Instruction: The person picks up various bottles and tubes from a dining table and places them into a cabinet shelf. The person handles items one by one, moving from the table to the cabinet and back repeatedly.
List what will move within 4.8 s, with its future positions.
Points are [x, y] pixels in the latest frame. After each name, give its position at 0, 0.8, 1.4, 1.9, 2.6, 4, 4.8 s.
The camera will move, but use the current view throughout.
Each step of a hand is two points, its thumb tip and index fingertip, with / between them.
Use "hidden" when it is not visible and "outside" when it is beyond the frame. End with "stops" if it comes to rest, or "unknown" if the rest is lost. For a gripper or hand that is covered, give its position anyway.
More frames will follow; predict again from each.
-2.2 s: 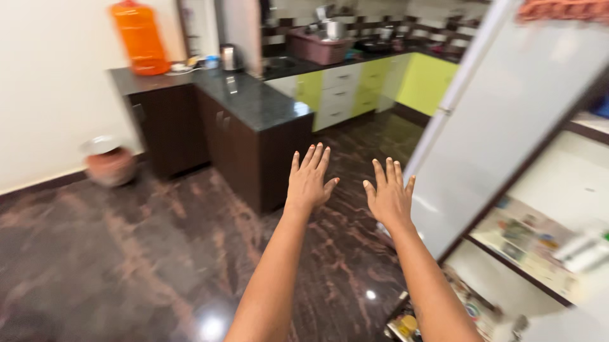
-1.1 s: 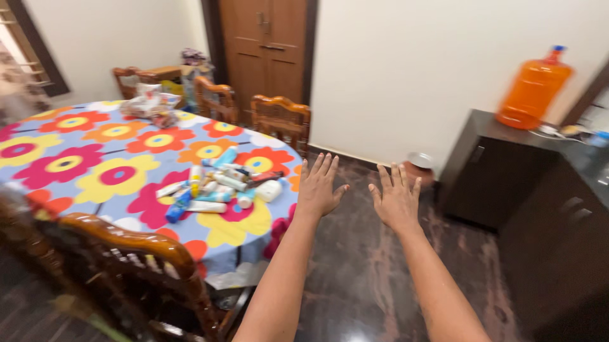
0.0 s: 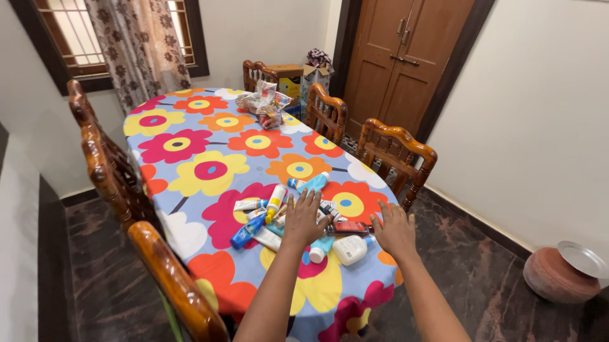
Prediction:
red hair oil bottle: [349, 227] [358, 230] [362, 233] [362, 220] [388, 209] hidden hidden
left hand: [329, 218]/[317, 190] [349, 239]/[348, 221] [350, 241]/[355, 225] [356, 229]/[354, 217] [383, 214]/[380, 200] unknown
right hand: [372, 217]/[382, 201] [364, 238]/[364, 238] [367, 235]/[376, 238] [366, 236]/[374, 229] [381, 223]/[388, 213] unknown

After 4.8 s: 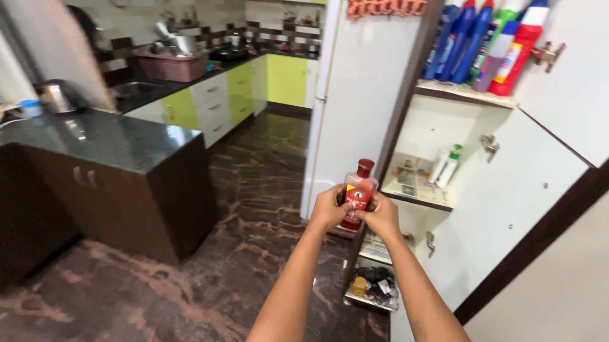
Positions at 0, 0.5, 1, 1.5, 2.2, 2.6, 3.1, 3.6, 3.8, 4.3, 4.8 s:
red hair oil bottle: [357, 197] [402, 181] [420, 169] [414, 173] [413, 173] [413, 171] stops
left hand: [355, 204]/[350, 188] [399, 180]/[396, 167] [418, 163]/[415, 153] [412, 167]/[410, 154] [398, 168]/[391, 157] [394, 169]/[386, 161] [394, 170]/[386, 161] [394, 171]/[386, 162] [394, 170]/[386, 161] [396, 169]/[389, 157] [400, 166]/[394, 147]
right hand: [352, 214]/[359, 195] [395, 190]/[405, 177] [412, 173]/[419, 163] [408, 173]/[416, 167] [405, 170]/[416, 167] [404, 168]/[417, 164] [405, 170]/[417, 170] [407, 171]/[417, 170] [408, 172]/[417, 171] [405, 176]/[417, 166] [406, 167]/[416, 153]

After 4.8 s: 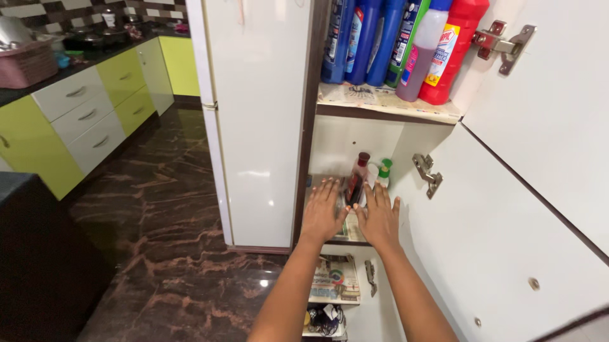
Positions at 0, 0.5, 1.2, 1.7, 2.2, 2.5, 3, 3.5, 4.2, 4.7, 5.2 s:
left hand: [346, 208]/[335, 179] [317, 236]/[303, 198] outside unknown
right hand: [356, 207]/[368, 184] [339, 230]/[348, 201] outside/[139, 333] outside unknown

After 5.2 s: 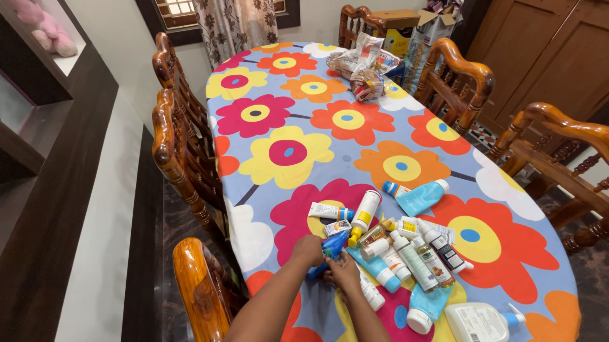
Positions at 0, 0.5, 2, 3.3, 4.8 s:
blue coconut oil bottle: [329, 251] [348, 233] hidden hidden hidden
left hand: [320, 259]/[317, 249] [341, 243]/[342, 223] unknown
right hand: [327, 257]/[335, 251] [342, 249]/[351, 234] unknown

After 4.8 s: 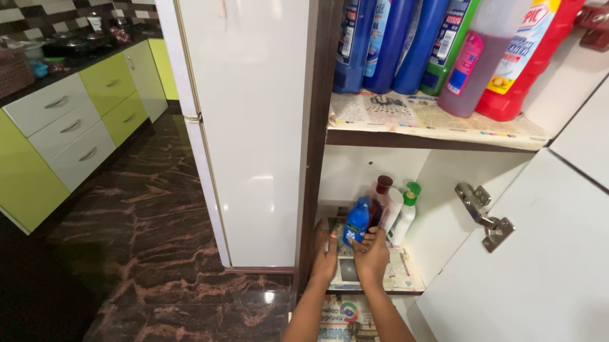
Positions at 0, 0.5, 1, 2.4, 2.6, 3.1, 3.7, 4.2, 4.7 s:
blue coconut oil bottle: [357, 223] [353, 217] [367, 217] [367, 217] [367, 217] hidden hidden hidden hidden
left hand: [334, 236]/[321, 221] [331, 234]/[319, 220] [331, 235]/[319, 219] outside/[324, 341] outside unknown
right hand: [352, 240]/[369, 231] [351, 238]/[370, 235] [352, 237]/[363, 242] outside/[391, 301] outside/[299, 336] outside unknown

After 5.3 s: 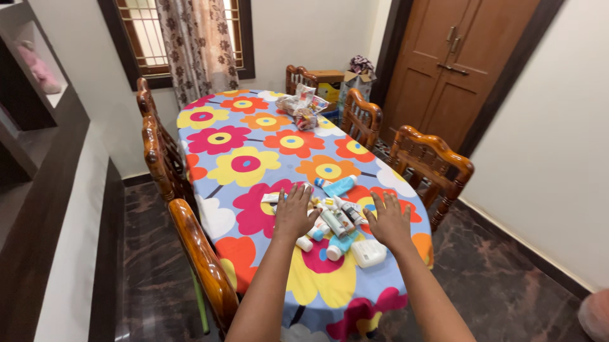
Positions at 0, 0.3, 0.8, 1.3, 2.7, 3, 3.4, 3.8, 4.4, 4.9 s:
white bottle with yellow pump: [307, 189] [307, 189] [307, 189] [304, 199] [313, 188] [326, 181] [376, 189] [492, 272] outside hidden
left hand: [319, 210]/[308, 185] [303, 201]/[291, 182] [295, 190]/[287, 178] [298, 197]/[294, 194] [311, 191]/[308, 179] [332, 179]/[324, 172] [378, 190]/[371, 178] [493, 282]/[487, 258] unknown
right hand: [365, 211]/[375, 193] [342, 202]/[350, 187] [326, 198]/[327, 186] [317, 199]/[314, 191] [308, 185]/[310, 176] [324, 185]/[327, 176] [363, 197]/[374, 185] [467, 275]/[492, 272] outside unknown

